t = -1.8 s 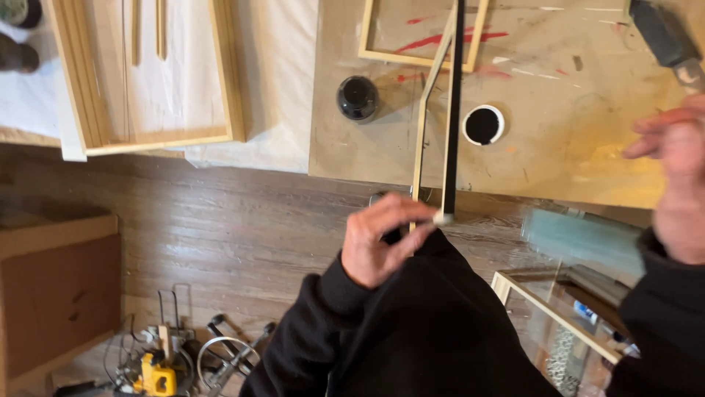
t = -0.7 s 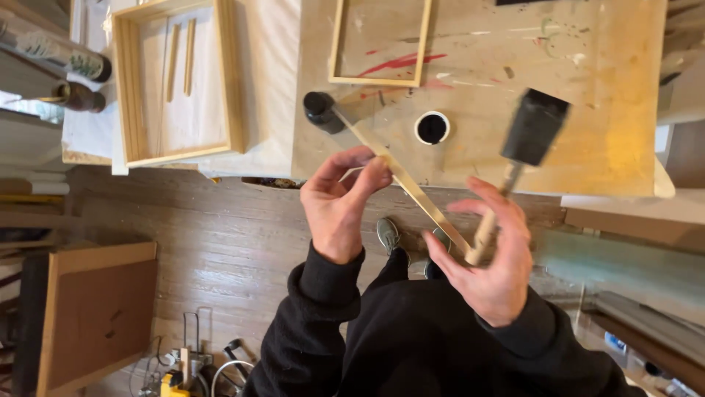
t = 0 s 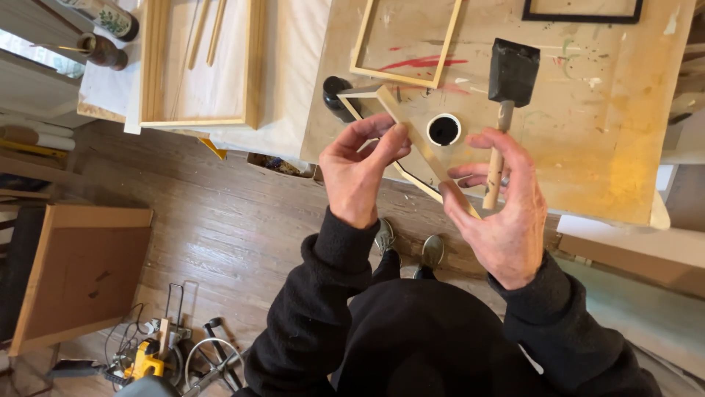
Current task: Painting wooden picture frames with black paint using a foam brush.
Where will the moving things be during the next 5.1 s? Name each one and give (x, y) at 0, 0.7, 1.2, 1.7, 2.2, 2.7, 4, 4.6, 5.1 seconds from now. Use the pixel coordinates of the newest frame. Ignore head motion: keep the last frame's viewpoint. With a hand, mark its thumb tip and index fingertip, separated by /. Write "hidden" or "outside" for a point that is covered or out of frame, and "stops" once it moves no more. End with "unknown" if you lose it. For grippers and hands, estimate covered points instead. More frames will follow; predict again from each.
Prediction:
thin wooden picture frame: (410, 152) (411, 123) (404, 118) (378, 141) (337, 230) (342, 222) (364, 208) (375, 207) (375, 201)
foam brush with wooden handle: (502, 124) (503, 57) (500, 57) (531, 62) (461, 127) (462, 131) (504, 155) (431, 242) (427, 232)
left hand: (395, 131)/(393, 119) (440, 214)/(431, 196) (434, 207)/(433, 195) (405, 229)/(397, 213) (341, 303)/(338, 288) (342, 290)/(338, 275) (355, 282)/(351, 269) (360, 286)/(359, 272) (361, 282)/(359, 269)
right hand: (444, 189)/(487, 129) (440, 136)/(486, 66) (434, 142)/(481, 65) (474, 112)/(528, 49) (461, 121)/(464, 120) (463, 125)/(466, 124) (524, 148)/(515, 160) (424, 242)/(422, 243) (422, 241)/(414, 237)

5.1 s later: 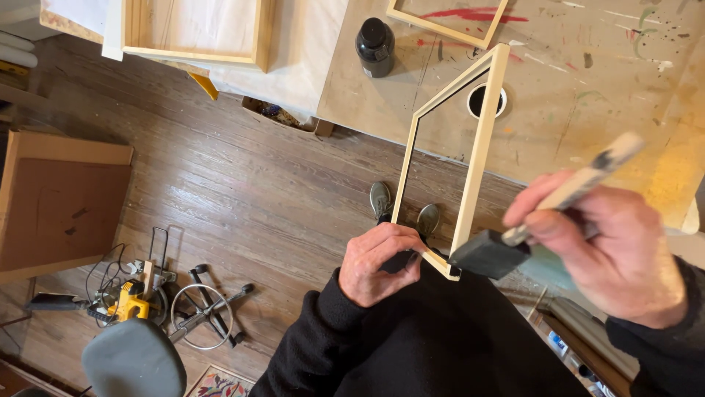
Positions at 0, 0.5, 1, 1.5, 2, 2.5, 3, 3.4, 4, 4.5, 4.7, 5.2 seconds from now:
thin wooden picture frame: (445, 165) (445, 164) (446, 164) (453, 173) (449, 182) (446, 186) (456, 182) (457, 193) (457, 194) (458, 196) (463, 195) (465, 194)
foam brush with wooden handle: (540, 216) (526, 221) (568, 192) (577, 131) (616, 22) (642, 31) (608, 148) (637, 113) (659, 47) outside outside outside
left hand: (416, 258)/(420, 244) (415, 255)/(419, 241) (416, 257)/(417, 243) (418, 265)/(422, 251) (417, 275)/(422, 260) (413, 275)/(417, 262) (416, 277)/(422, 265) (418, 283)/(423, 272) (417, 288)/(421, 276) stops
right hand: (535, 227)/(513, 219) (523, 235)/(512, 229) (562, 205)/(545, 207) (568, 142)/(549, 135) (643, 7)/(612, 32) outside/(658, 26) (619, 155)/(602, 144) (651, 115)/(622, 106) (699, 24)/(661, 52) outside/(694, 1) outside outside

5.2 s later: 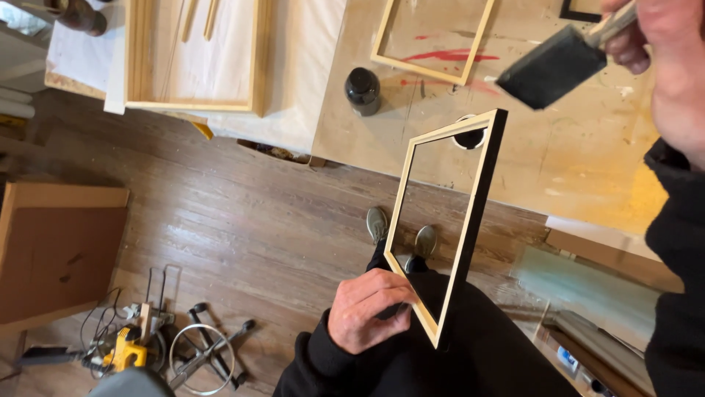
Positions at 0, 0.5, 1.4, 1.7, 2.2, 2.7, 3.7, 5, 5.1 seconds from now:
thin wooden picture frame: (441, 216) (437, 216) (426, 195) (415, 190) (402, 186) (398, 191) (329, 240) (354, 230) (365, 227)
foam brush with wooden handle: (604, 31) (546, 228) (527, 365) (526, 294) (529, 315) (616, 201) (496, 131) (520, 149) (529, 153)
left hand: (408, 312)/(410, 299) (409, 308)/(409, 297) (412, 292)/(410, 274) (410, 289)/(408, 271) (407, 284)/(404, 268) (400, 281)/(395, 265) (310, 246)/(306, 232) (334, 222)/(332, 207) (344, 217)/(342, 202)
right hand: (666, 5)/(621, 41) (515, 231)/(531, 205) (527, 373)/(525, 368) (504, 303)/(499, 276) (517, 344)/(510, 316) (651, 220)/(643, 207) (496, 127)/(498, 126) (523, 143)/(523, 147) (529, 145)/(533, 150)

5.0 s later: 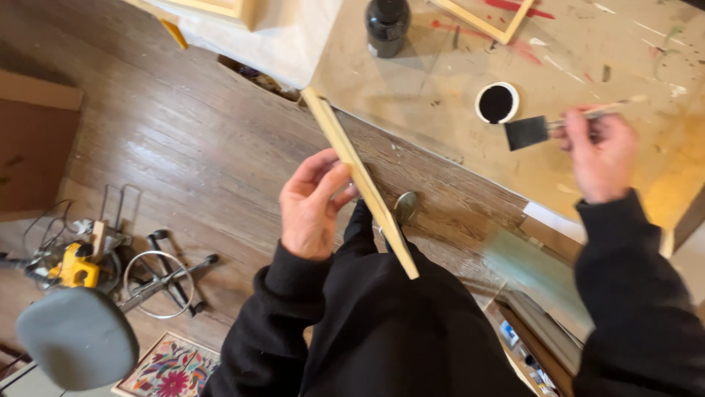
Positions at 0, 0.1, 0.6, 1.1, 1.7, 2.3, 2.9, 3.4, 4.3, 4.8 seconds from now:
thin wooden picture frame: (361, 182) (375, 181) (402, 187) (407, 188) (399, 190) (402, 192) (399, 177) (398, 171) (392, 153) (383, 137)
foam brush with wooden handle: (567, 121) (584, 127) (488, 216) (473, 189) (468, 92) (474, 13) (488, 135) (488, 170) (451, 264) (444, 301)
left hand: (339, 169)/(339, 151) (353, 165)/(352, 147) (399, 175)/(401, 154) (401, 171)/(412, 156) (368, 153)/(405, 159) (368, 157)/(406, 161) (370, 147)/(407, 150) (364, 142)/(404, 145) (366, 134)/(392, 117) (369, 127)/(384, 103)
right hand: (573, 115)/(571, 120) (589, 117)/(590, 125) (477, 224)/(472, 216) (459, 207)/(457, 189) (448, 111)/(452, 93) (477, 16)/(485, 14) (460, 147)/(464, 121) (467, 184)/(455, 157) (456, 282)/(435, 257) (455, 321)/(436, 299)

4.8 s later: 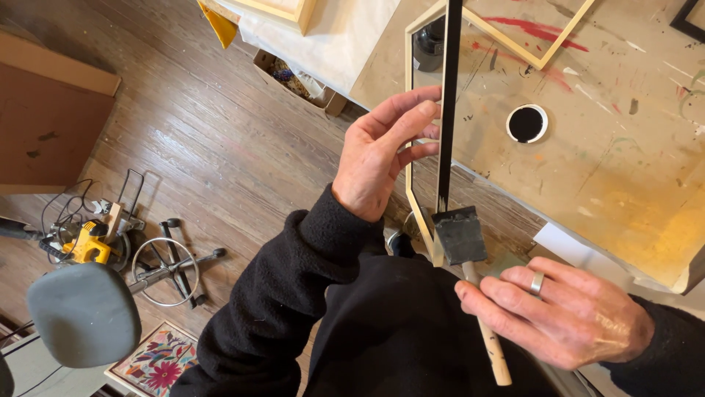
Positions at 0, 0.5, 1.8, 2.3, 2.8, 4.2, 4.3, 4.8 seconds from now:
thin wooden picture frame: (432, 124) (426, 119) (424, 119) (420, 122) (418, 125) (416, 124) (421, 124) (415, 134)
foam brush with wooden handle: (474, 287) (498, 248) (476, 254) (470, 302) (469, 293) (479, 333) (510, 298) (539, 273)
left hand: (421, 111)/(437, 93) (416, 105)/(429, 86) (418, 107)/(429, 82) (415, 109)/(423, 84) (412, 112)/(423, 87) (417, 110)/(423, 85) (418, 110)/(426, 83) (421, 111)/(429, 85)
right hand: (481, 309)/(467, 282) (503, 274)/(491, 248) (491, 278)/(465, 251) (477, 317)/(462, 291) (481, 317)/(460, 290) (486, 345)/(470, 317) (503, 315)/(497, 294) (517, 279)/(521, 254)

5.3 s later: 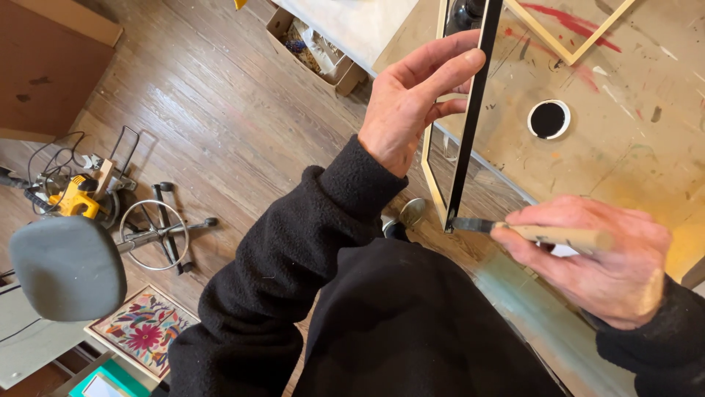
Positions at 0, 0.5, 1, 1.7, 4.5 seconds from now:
thin wooden picture frame: (458, 90) (457, 93) (457, 93) (456, 93) (515, 83)
foam brush with wooden handle: (518, 230) (512, 231) (513, 231) (526, 206) outside
left hand: (469, 67)/(479, 40) (469, 66)/(479, 38) (469, 66)/(479, 39) (464, 65)/(476, 39) (501, 45)/(533, 47)
right hand: (500, 235)/(520, 222) (493, 238)/(515, 220) (494, 240)/(513, 225) (508, 224)/(525, 211) outside

